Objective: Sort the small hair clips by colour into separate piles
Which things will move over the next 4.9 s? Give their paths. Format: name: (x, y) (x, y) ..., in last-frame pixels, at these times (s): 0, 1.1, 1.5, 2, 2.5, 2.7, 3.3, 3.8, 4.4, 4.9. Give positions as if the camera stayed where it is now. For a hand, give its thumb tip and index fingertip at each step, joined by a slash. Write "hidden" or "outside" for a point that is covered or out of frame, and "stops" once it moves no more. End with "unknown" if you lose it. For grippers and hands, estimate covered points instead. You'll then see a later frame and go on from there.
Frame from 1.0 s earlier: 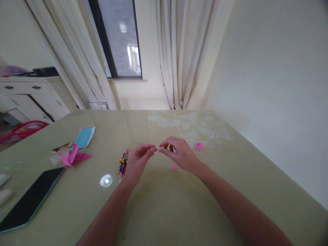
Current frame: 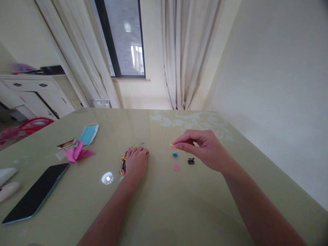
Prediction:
orange hair band: hidden (155, 147) (164, 153) (174, 147) (180, 138) (187, 145) hidden hidden hidden hidden
black hair band: hidden hidden hidden hidden hidden hidden (159, 148) (163, 150) (172, 142) (184, 146)
left hand: (147, 153)/(148, 155) (154, 147)/(154, 145) (161, 150)/(161, 148) (145, 153)/(145, 153) (144, 150)/(145, 150) (144, 149)/(146, 148) (158, 149)/(158, 147) (162, 152)/(162, 150) (146, 153)/(145, 153) (147, 152)/(148, 153)
right hand: (176, 145)/(174, 146) (173, 158)/(172, 157) (166, 153)/(165, 155) (178, 147)/(176, 149) (184, 139)/(182, 142) (189, 143)/(188, 146) (175, 145)/(175, 146) (165, 151)/(165, 152) (173, 143)/(174, 146) (187, 146)/(188, 151)

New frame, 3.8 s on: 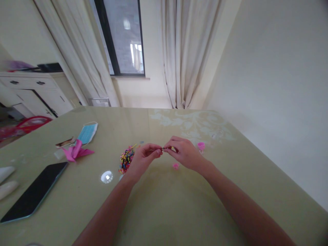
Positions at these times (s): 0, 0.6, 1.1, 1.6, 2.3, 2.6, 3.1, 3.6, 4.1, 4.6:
black hair band: (163, 149) (172, 141) (183, 146) (191, 158) hidden hidden hidden hidden hidden hidden
orange hair band: hidden hidden hidden (158, 149) (178, 162) (179, 163) (193, 154) (189, 148) (190, 149) hidden
left hand: (162, 151)/(161, 149) (145, 152)/(145, 152) (146, 151)/(147, 152) (157, 148)/(158, 148) (177, 162)/(175, 160) (176, 161)/(175, 159) (147, 149)/(147, 143) (144, 150)/(146, 148) (147, 147)/(150, 145) (172, 157)/(171, 155)
right hand: (165, 150)/(165, 151) (173, 142)/(174, 145) (187, 145)/(188, 150) (194, 156)/(195, 161) (182, 162)/(179, 162) (183, 162)/(182, 165) (198, 152)/(197, 155) (191, 149)/(190, 151) (192, 147)/(191, 150) (176, 161)/(175, 161)

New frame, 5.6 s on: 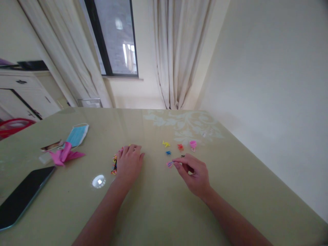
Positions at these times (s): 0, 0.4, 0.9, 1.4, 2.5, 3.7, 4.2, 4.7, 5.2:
blue hair band: (171, 163) (171, 162) (171, 152) (170, 152) hidden hidden hidden hidden hidden
black hair band: hidden hidden hidden hidden (164, 155) (180, 152) (184, 157) hidden hidden
black hair band: hidden hidden hidden hidden hidden hidden (142, 153) (145, 146) (169, 161)
left hand: (142, 152)/(143, 150) (137, 152)/(138, 153) (139, 149)/(140, 151) (139, 148)/(141, 148) (162, 153)/(160, 152) (140, 151)/(140, 153) (140, 152)/(139, 154) (143, 147)/(143, 148) (165, 157)/(166, 155)
right hand: (176, 162)/(172, 163) (176, 162)/(173, 162) (174, 150)/(172, 152) (172, 150)/(170, 152) (167, 160)/(167, 154) (184, 151)/(182, 152) (186, 157)/(188, 160) (184, 151)/(186, 155) (172, 161)/(172, 164)

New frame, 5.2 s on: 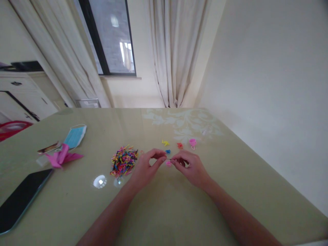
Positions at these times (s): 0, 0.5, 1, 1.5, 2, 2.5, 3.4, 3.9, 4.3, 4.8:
black hair band: (169, 160) (179, 156) (182, 150) (183, 156) hidden hidden hidden hidden hidden hidden
yellow hair band: hidden hidden hidden (142, 151) (155, 151) (166, 158) (170, 147) (167, 141) hidden hidden
left hand: (164, 156)/(165, 155) (140, 153)/(139, 155) (138, 149)/(140, 150) (141, 147)/(142, 147) (156, 151)/(154, 150) (167, 157)/(166, 158) (137, 150)/(139, 153) (140, 147)/(142, 146) (148, 146)/(148, 145) (152, 149)/(153, 147)
right hand: (172, 160)/(171, 163) (184, 156)/(182, 155) (185, 151)/(184, 151) (184, 153)/(184, 155) (167, 155)/(167, 151) (166, 160)/(166, 159) (173, 145)/(172, 148) (169, 138)/(170, 142) (156, 142)/(157, 141) (157, 149)/(157, 151)

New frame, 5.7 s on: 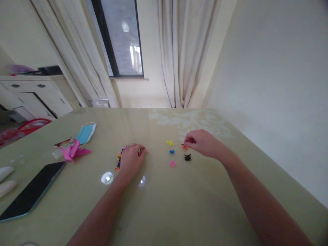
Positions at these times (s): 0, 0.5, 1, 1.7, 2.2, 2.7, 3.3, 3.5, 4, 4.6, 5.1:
black hair band: (182, 144) (186, 156) hidden hidden hidden hidden hidden hidden hidden hidden hidden
red-orange hair band: hidden (145, 149) (163, 154) (175, 144) (183, 144) (185, 145) (184, 144) hidden hidden hidden hidden
black hair band: hidden hidden hidden hidden hidden hidden hidden (149, 145) (165, 151) (177, 147) (187, 154)
left hand: (144, 149)/(145, 151) (145, 148)/(146, 148) (162, 154)/(161, 152) (145, 150)/(143, 149) (141, 150)/(141, 152) (142, 149)/(142, 151) (143, 145)/(144, 147) (148, 147)/(149, 146) (162, 153)/(163, 152) (147, 153)/(148, 155) (148, 150)/(150, 153)
right hand: (187, 144)/(187, 148) (190, 155)/(191, 157) (165, 157)/(165, 158) (178, 144)/(180, 146) (185, 142)/(185, 145) (188, 145)/(186, 144) (184, 145)/(185, 145) (180, 143)/(179, 141) (168, 150)/(168, 154) (181, 148)/(181, 152) (190, 153)/(191, 157)

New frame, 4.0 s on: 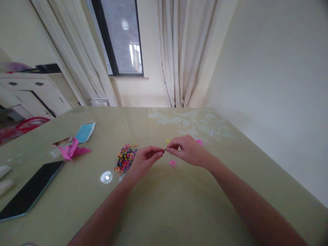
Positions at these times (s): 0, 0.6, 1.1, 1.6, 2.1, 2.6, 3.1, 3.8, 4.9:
black hair band: (165, 150) (178, 146) (187, 154) hidden hidden hidden hidden hidden hidden
orange hair band: hidden hidden hidden (162, 154) (168, 149) (178, 136) (186, 142) hidden hidden
blue hair band: hidden hidden hidden hidden hidden hidden hidden (147, 145) (174, 140)
left hand: (162, 152)/(163, 152) (147, 152)/(148, 155) (148, 149)/(150, 152) (161, 155)/(160, 153) (158, 150)/(158, 151) (141, 151)/(142, 151) (142, 148)/(145, 148) (147, 144)/(147, 145) (144, 151)/(145, 153)
right hand: (168, 150)/(168, 153) (181, 147)/(182, 151) (190, 153)/(191, 156) (181, 152)/(180, 152) (170, 147)/(168, 149) (178, 135)/(178, 138) (188, 140)/(188, 143) (171, 143)/(171, 145) (174, 140)/(176, 145)

